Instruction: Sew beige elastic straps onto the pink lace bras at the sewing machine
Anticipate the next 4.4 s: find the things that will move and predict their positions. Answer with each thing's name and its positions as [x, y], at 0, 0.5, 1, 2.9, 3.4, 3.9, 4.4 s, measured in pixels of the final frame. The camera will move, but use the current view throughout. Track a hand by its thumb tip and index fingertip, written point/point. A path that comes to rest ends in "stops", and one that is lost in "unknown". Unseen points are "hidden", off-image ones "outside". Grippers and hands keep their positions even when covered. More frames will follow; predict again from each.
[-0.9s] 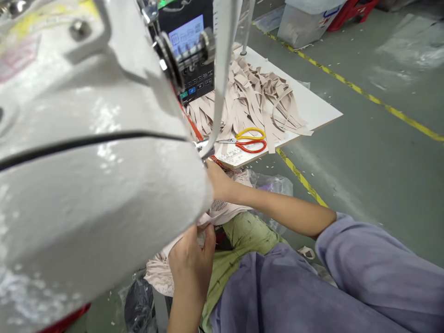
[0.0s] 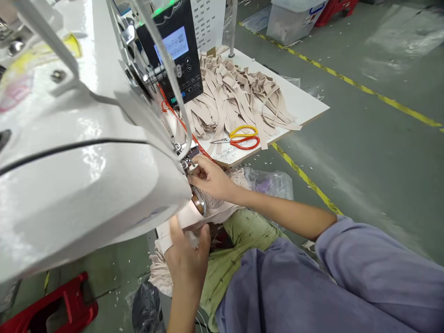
pink lace bra with beige strap: [194, 215] [236, 231] [237, 248] [201, 240] [200, 245] [199, 250] [194, 248]
scissors with red and yellow handles: [238, 139] [238, 139] [238, 139] hidden [243, 235] [250, 234] [226, 240]
left hand: [199, 226]/[170, 209] [257, 269]/[227, 234] [233, 251]/[233, 247] [194, 243]/[198, 249] [193, 246]/[200, 252] [187, 249]/[196, 256] [186, 247]/[193, 258]
right hand: [187, 179]/[185, 169] [232, 225]/[229, 227] [239, 256]/[244, 258] unknown

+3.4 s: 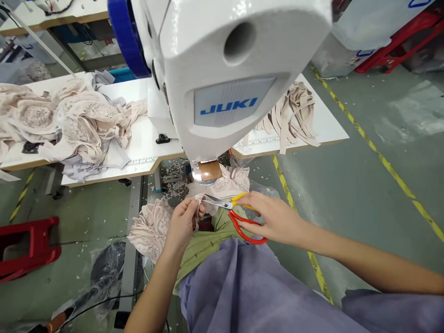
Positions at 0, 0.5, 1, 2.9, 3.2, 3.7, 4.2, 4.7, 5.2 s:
pink lace bra with beige strap: [206, 201] [204, 205] [199, 203] [207, 177] [209, 176] [215, 179] [223, 177] [217, 171] [215, 174]
scissors with red and yellow handles: [238, 213] [244, 214] [221, 213] [273, 126] stops
left hand: [200, 199]/[203, 207] [194, 199]/[198, 210] [193, 199]/[194, 211] [226, 201]/[214, 167] [217, 196]/[209, 170] [216, 191]/[210, 172] [216, 191]/[210, 176] [214, 189]/[205, 166] [219, 191]/[210, 166]
right hand: [242, 222]/[237, 210] [243, 220]/[237, 208] [223, 218]/[217, 204] [219, 158]/[220, 157] [214, 143]/[213, 144] unknown

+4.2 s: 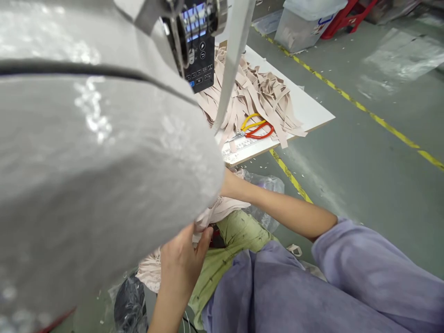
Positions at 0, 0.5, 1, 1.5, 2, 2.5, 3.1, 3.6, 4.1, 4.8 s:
pink lace bra with beige strap: [210, 214] [201, 211] [199, 215] [200, 213] [212, 230] [250, 239] [233, 258] [231, 256] stops
left hand: [206, 230]/[197, 212] [203, 231]/[188, 206] [209, 232]/[192, 205] [213, 232]/[181, 204] [246, 253]/[213, 225] [233, 264]/[230, 239] [227, 264]/[238, 280] [225, 270]/[237, 289] [225, 272]/[235, 290] [226, 274]/[235, 294]
right hand: [190, 177]/[188, 177] [193, 170]/[192, 168] [205, 179]/[203, 178] [211, 204]/[215, 196] [221, 220]/[222, 216] [252, 236]/[254, 243] [254, 259]/[253, 260] [253, 270]/[251, 271] [252, 270]/[251, 271] [251, 272]/[248, 270]

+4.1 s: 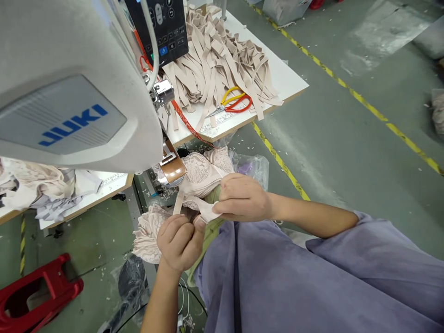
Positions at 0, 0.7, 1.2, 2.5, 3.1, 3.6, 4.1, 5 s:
pink lace bra with beige strap: [201, 207] [199, 208] [198, 209] [200, 204] [189, 208] [174, 209] [175, 214] [179, 207]
scissors with red and yellow handles: [232, 103] [232, 103] [232, 103] [232, 103] [225, 105] [254, 161] [208, 209] [205, 210]
left hand: [197, 221]/[204, 231] [197, 221]/[203, 233] [197, 223]/[202, 229] [206, 213]/[202, 205] [188, 211]/[190, 221] [168, 216]/[172, 221] [173, 215]/[178, 214] [179, 212]/[181, 211]
right hand: [216, 212]/[217, 214] [214, 212]/[213, 212] [212, 218]/[207, 214] [208, 208]/[209, 211] [227, 102]/[223, 97] [245, 169]/[234, 156] [213, 223]/[188, 204] [203, 222]/[188, 202]

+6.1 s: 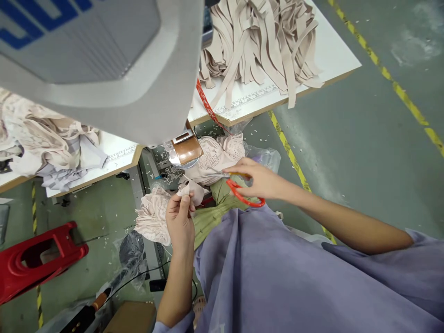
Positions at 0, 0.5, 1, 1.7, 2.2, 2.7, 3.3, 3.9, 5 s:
pink lace bra with beige strap: [193, 191] [187, 192] [177, 195] [182, 193] [184, 187] [186, 185] [192, 188] [195, 200] [193, 190]
scissors with red and yellow handles: [237, 184] [246, 71] [250, 91] stops
black thread snips on a red cord: hidden hidden hidden [248, 169] [188, 194] [191, 193] [204, 175] [313, 101] hidden
left hand: [188, 195]/[187, 197] [176, 199]/[169, 194] [158, 192]/[160, 199] [166, 191]/[167, 189] [168, 191]/[170, 189] [170, 190]/[173, 189] [181, 193]/[181, 194] [182, 198]/[185, 200] unknown
right hand: [234, 189]/[223, 171] [248, 91]/[248, 77] unknown

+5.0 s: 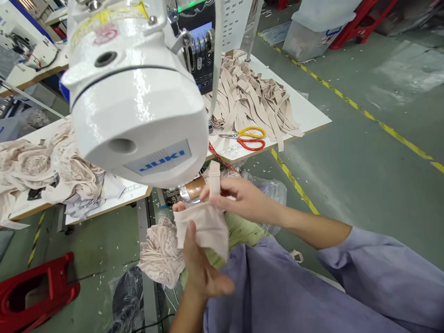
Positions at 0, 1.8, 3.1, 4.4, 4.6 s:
pink lace bra with beige strap: [205, 225] [200, 195] [199, 193] [240, 216] [227, 222]
right hand: [209, 200]/[210, 204] [191, 162]/[186, 161] [211, 180]/[214, 178] [238, 221]/[241, 227] [237, 226]/[233, 229]

